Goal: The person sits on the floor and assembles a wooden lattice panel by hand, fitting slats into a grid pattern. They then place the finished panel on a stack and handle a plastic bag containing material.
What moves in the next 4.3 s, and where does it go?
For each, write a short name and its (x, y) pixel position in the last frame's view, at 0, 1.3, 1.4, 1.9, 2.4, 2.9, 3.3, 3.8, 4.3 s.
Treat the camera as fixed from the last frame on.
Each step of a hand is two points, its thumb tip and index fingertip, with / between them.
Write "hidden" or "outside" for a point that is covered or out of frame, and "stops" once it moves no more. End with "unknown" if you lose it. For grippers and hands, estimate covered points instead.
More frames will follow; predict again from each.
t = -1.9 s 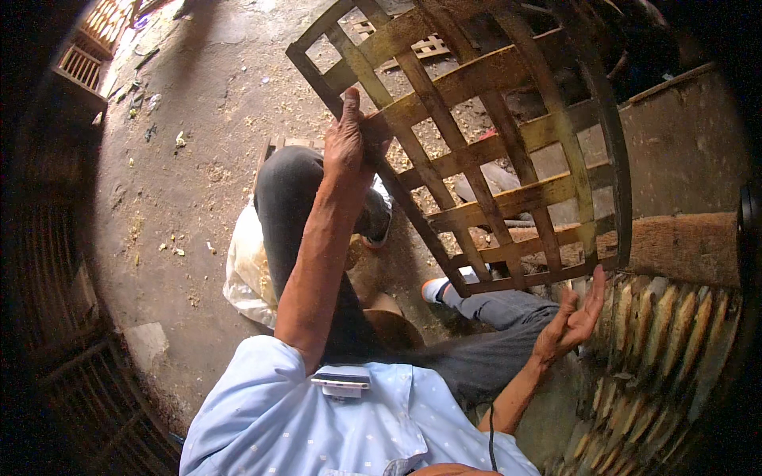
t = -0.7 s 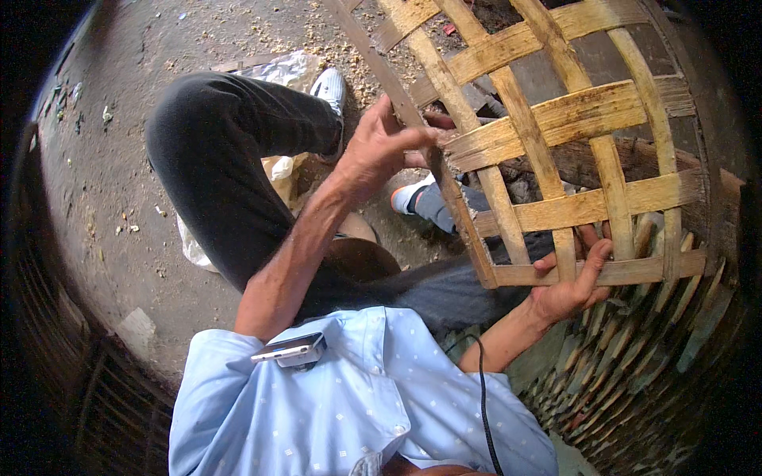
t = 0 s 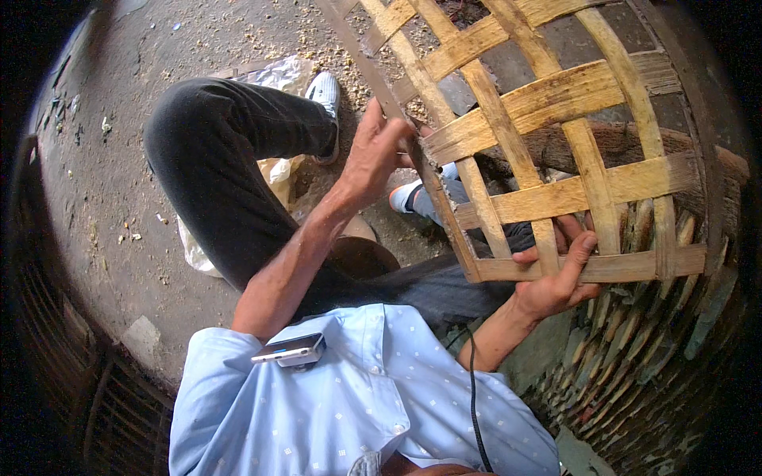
woven bamboo lattice panel: (538, 101) (523, 99) (531, 99) (556, 108) (538, 101) (527, 106) (523, 108) (524, 118) (525, 116)
left hand: (424, 132)/(408, 102) (389, 108)/(407, 100) (397, 110)/(408, 105) (383, 117)/(407, 93) (373, 82)/(367, 70) (356, 80)/(366, 88) (355, 79)/(371, 85) (347, 77)/(355, 81) (314, 59)/(340, 65)
right hand: (596, 231)/(572, 217) (593, 237)/(573, 221) (599, 244)/(580, 224) (622, 245)/(612, 222) (617, 258)/(605, 238) (608, 260)/(597, 243) (606, 259)/(596, 244) (609, 266)/(595, 251) (617, 276)/(615, 261)

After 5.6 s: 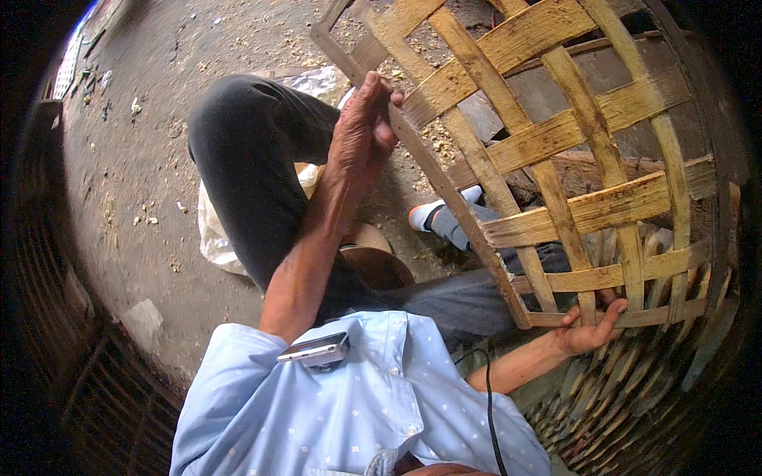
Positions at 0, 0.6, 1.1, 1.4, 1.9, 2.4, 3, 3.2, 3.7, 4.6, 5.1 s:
woven bamboo lattice panel: (552, 137) (546, 139) (558, 137) (560, 133) (542, 128) (566, 122) (568, 120) (570, 106) (532, 97) (516, 90) (523, 89)
left hand: (364, 80)/(386, 79) (339, 73)/(366, 78) (392, 83)/(407, 95) (405, 96)/(417, 109) (413, 117)/(415, 120) (399, 104)/(427, 102) (413, 129)/(429, 106) (378, 100)/(404, 75) (372, 94)/(395, 91) (356, 79)/(383, 89) (366, 87)/(386, 86)
right hand: (626, 300)/(616, 287) (623, 297)/(619, 284) (623, 286)/(619, 274) (626, 292)/(613, 272) (600, 271)/(591, 257) (634, 286)/(619, 265) (655, 272)/(642, 251) (663, 245)/(659, 229) (648, 195)/(635, 171) (631, 215)/(611, 176) (635, 211)/(616, 176)

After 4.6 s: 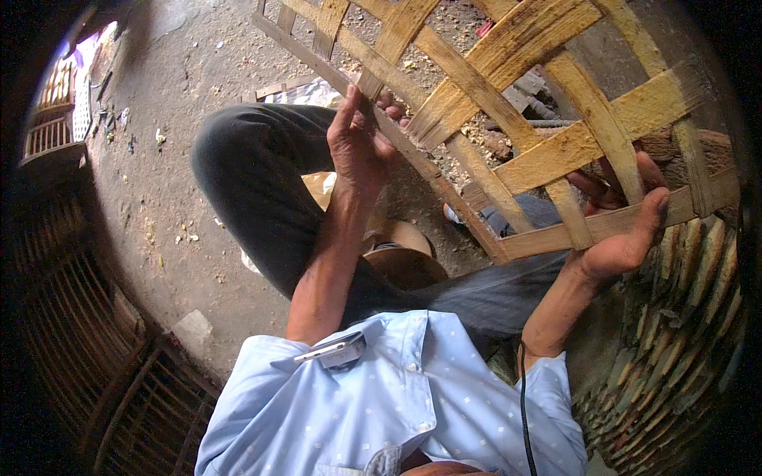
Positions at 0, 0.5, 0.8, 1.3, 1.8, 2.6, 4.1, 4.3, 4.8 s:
woven bamboo lattice panel: (506, 65) (514, 63) (507, 61) (495, 61) (509, 56) (503, 61) (497, 54) (486, 59) (503, 60)
left hand: (343, 87)/(374, 90) (355, 93)/(377, 87) (400, 113)/(411, 104) (409, 113)/(414, 104) (434, 136)/(440, 113) (442, 139)/(443, 135) (409, 120)/(420, 119) (395, 114)/(407, 127) (436, 138)/(433, 117)
right hand: (662, 197)/(635, 151) (667, 191)/(641, 150) (661, 188)/(634, 146) (637, 169)/(602, 137) (651, 182)/(623, 141) (620, 193)/(577, 145) (638, 174)/(595, 130) (632, 170)/(590, 130) (642, 175)/(607, 137)

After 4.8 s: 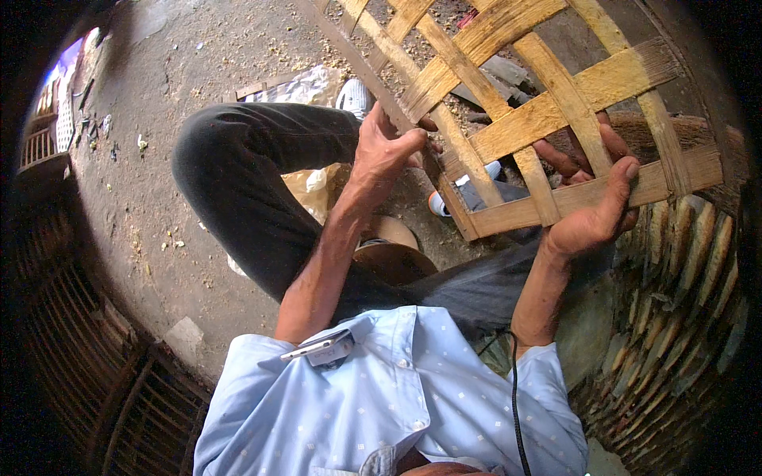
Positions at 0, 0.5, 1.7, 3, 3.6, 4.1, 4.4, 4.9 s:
woven bamboo lattice panel: (486, 48) (494, 39) (496, 43) (520, 40) (521, 23) (506, 24) (487, 27) (502, 32)
left hand: (419, 129)/(414, 109) (442, 145)/(432, 123) (428, 133)/(437, 130) (467, 172)/(450, 122) (437, 161)/(456, 139) (425, 133)/(432, 132) (430, 139)/(439, 142) (399, 110)/(444, 129)
right hand: (632, 159)/(594, 122) (626, 167)/(580, 123) (655, 162)/(623, 121) (643, 159)/(604, 118) (657, 174)/(625, 131) (630, 145)/(600, 117) (637, 146)/(609, 115) (646, 151)/(617, 119)

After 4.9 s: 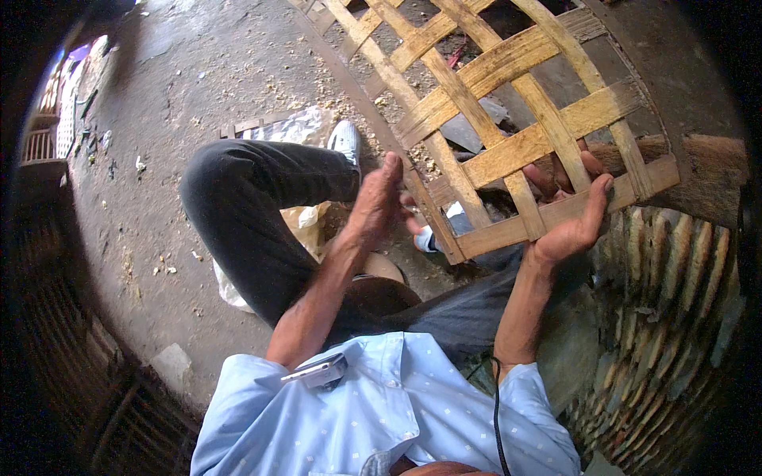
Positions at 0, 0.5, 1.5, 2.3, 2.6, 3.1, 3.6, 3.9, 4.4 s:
woven bamboo lattice panel: (479, 83) (491, 77) (485, 203) (448, 127) (500, 120) (502, 125) (500, 121) (504, 123) (500, 134)
left hand: (388, 155)/(428, 171) (448, 220)/(457, 218) (402, 164)/(385, 140) (305, 124)/(341, 144) (393, 152)/(400, 141) (396, 156)/(407, 163) (389, 148)/(387, 140) (377, 143)/(383, 149) (337, 135)/(360, 148)
right hand: (607, 177)/(581, 152) (602, 178)/(576, 154) (566, 253)/(563, 227) (638, 271)/(664, 255) (596, 237)/(598, 219) (586, 239)/(581, 220) (608, 253)/(614, 239) (616, 273)/(625, 261) (616, 282)/(631, 270)

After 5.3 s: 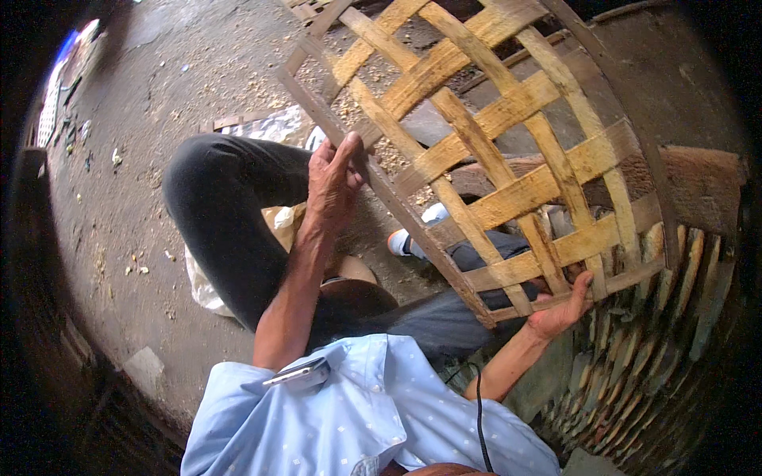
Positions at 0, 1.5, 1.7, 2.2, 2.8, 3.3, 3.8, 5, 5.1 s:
woven bamboo lattice panel: (486, 143) (372, 143) (394, 116) (505, 82) (570, 108) (557, 104) (415, 121) (612, 309) (598, 321)
left hand: (347, 138)/(354, 139) (274, 155)/(332, 106) (270, 165)/(337, 98) (277, 135)/(275, 129) (258, 61)/(254, 69) (246, 85)/(228, 74) (292, 30)/(346, 35) (422, 204)/(430, 145) (466, 272)/(477, 220)
right hand: (590, 273)/(591, 262) (503, 228)/(534, 188) (536, 219)/(521, 200) (607, 169)/(602, 164) (589, 191)/(586, 182) (561, 198)/(569, 186) (459, 261)/(450, 235) (606, 410)/(616, 398) (591, 414)/(598, 406)

